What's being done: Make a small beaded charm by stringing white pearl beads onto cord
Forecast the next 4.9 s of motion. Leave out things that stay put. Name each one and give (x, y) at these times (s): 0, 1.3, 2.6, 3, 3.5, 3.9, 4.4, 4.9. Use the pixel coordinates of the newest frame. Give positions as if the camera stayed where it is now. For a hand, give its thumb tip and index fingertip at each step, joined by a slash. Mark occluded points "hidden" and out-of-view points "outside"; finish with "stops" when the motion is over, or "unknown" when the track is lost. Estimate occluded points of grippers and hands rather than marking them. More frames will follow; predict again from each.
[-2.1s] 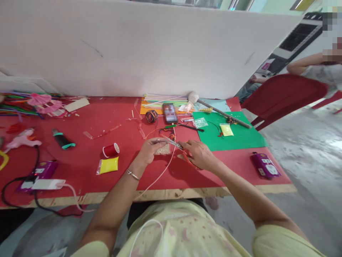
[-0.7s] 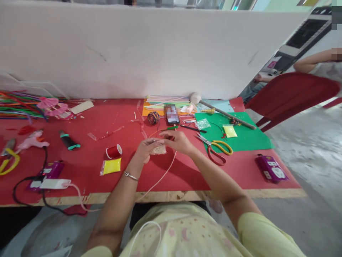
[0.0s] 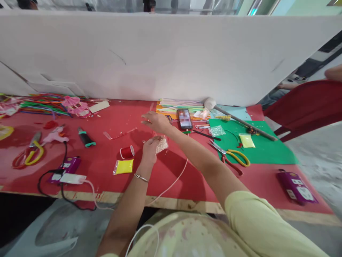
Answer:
clear bag of white pearl beads: (161, 144) (171, 145) (175, 145) stops
spool of red cord: (127, 152) (127, 152) (128, 151) (155, 136) (193, 129) (226, 127) (206, 135) (206, 135)
clear plastic strip: (145, 121) (156, 135) stops
left hand: (162, 138)/(161, 137) (165, 138)/(166, 138) (132, 155)/(129, 146) (150, 135)/(156, 136) (167, 140)/(168, 139) (153, 139)/(150, 140) (184, 147)/(181, 149) (175, 147)/(173, 151)
right hand: (145, 125)/(144, 120) (169, 149)/(171, 143) (182, 146)/(179, 140) (172, 148)/(170, 139) (187, 133)/(194, 117) (222, 128)/(229, 119) (179, 154)/(175, 137) (192, 152)/(189, 141)

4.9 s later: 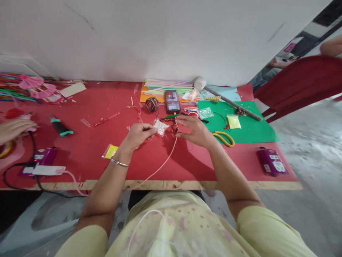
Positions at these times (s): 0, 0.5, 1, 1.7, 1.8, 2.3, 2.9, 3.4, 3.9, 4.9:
clear bag of white pearl beads: (160, 127) (160, 127) (160, 126) (158, 127) (158, 128) (158, 127) (157, 126) (151, 120) (156, 123) (159, 127)
left hand: (158, 130)/(157, 135) (163, 124)/(161, 132) (161, 128)/(159, 124) (154, 125)/(151, 123) (154, 127)/(150, 125) (161, 129)/(154, 121) (158, 130)/(159, 120) (146, 119)/(148, 119) (156, 125)/(155, 124) (157, 124)/(158, 124)
right hand: (176, 135)/(173, 123) (171, 129)/(169, 133) (179, 123)/(177, 127) (178, 128)/(176, 128) (177, 128)/(175, 129) (175, 132)/(174, 133) (175, 130)/(175, 133) (174, 131)/(172, 132) (170, 126)/(175, 118) (174, 121)/(175, 122)

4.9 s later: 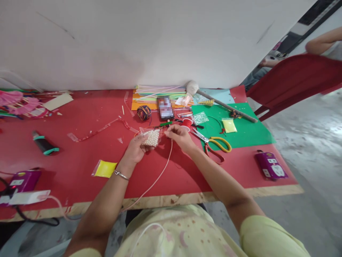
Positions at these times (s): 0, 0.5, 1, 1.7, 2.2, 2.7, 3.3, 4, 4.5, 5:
left hand: (149, 136)/(150, 134) (151, 138)/(154, 137) (153, 137)/(148, 133) (153, 136)/(151, 129) stops
right hand: (166, 132)/(168, 132) (161, 127)/(162, 134) (156, 138)/(153, 134) (158, 134)/(156, 130) (157, 136)/(155, 127) (157, 134)/(155, 129) (157, 137)/(154, 128) (159, 135)/(155, 127) (158, 137)/(156, 125) (156, 135)/(155, 130)

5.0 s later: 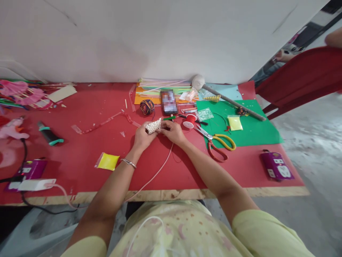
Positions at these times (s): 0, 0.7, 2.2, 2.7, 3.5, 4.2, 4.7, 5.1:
left hand: (158, 132)/(154, 124) (156, 133)/(156, 123) (154, 132)/(150, 118) (157, 132)/(154, 121) (156, 132)/(157, 124) (158, 132)/(154, 123) (155, 130)/(151, 120) (144, 128)/(136, 118)

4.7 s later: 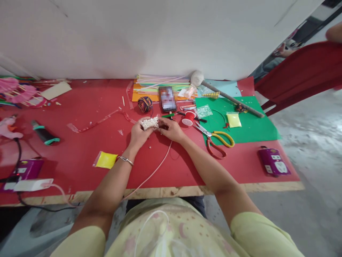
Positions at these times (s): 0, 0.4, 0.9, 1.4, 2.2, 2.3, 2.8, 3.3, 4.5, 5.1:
left hand: (154, 127)/(149, 118) (142, 126)/(134, 116) (151, 131)/(154, 130) (153, 132)/(156, 132) (163, 137)/(164, 140) (163, 137)/(162, 141) (152, 149)/(151, 146) (155, 135)/(153, 133) (158, 136)/(156, 133) (160, 137)/(157, 133)
right hand: (159, 130)/(156, 119) (164, 125)/(159, 117) (183, 126)/(180, 126) (169, 129)/(169, 130) (168, 134)/(166, 134) (165, 138)/(162, 133) (162, 140)/(161, 140) (165, 137)/(164, 138) (163, 137)/(162, 139) (163, 137)/(160, 137)

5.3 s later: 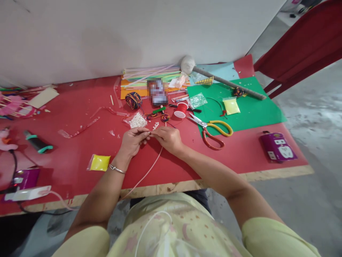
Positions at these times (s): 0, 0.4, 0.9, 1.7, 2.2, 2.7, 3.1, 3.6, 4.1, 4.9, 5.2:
right hand: (153, 135)/(150, 134) (152, 135)/(149, 133) (157, 137)/(154, 128) (159, 130)/(158, 130) (155, 132)/(154, 133) (155, 131)/(154, 133) (155, 130)/(154, 133) (156, 132)/(152, 128) (156, 134)/(152, 131) (161, 129)/(160, 129) (160, 131)/(159, 130)

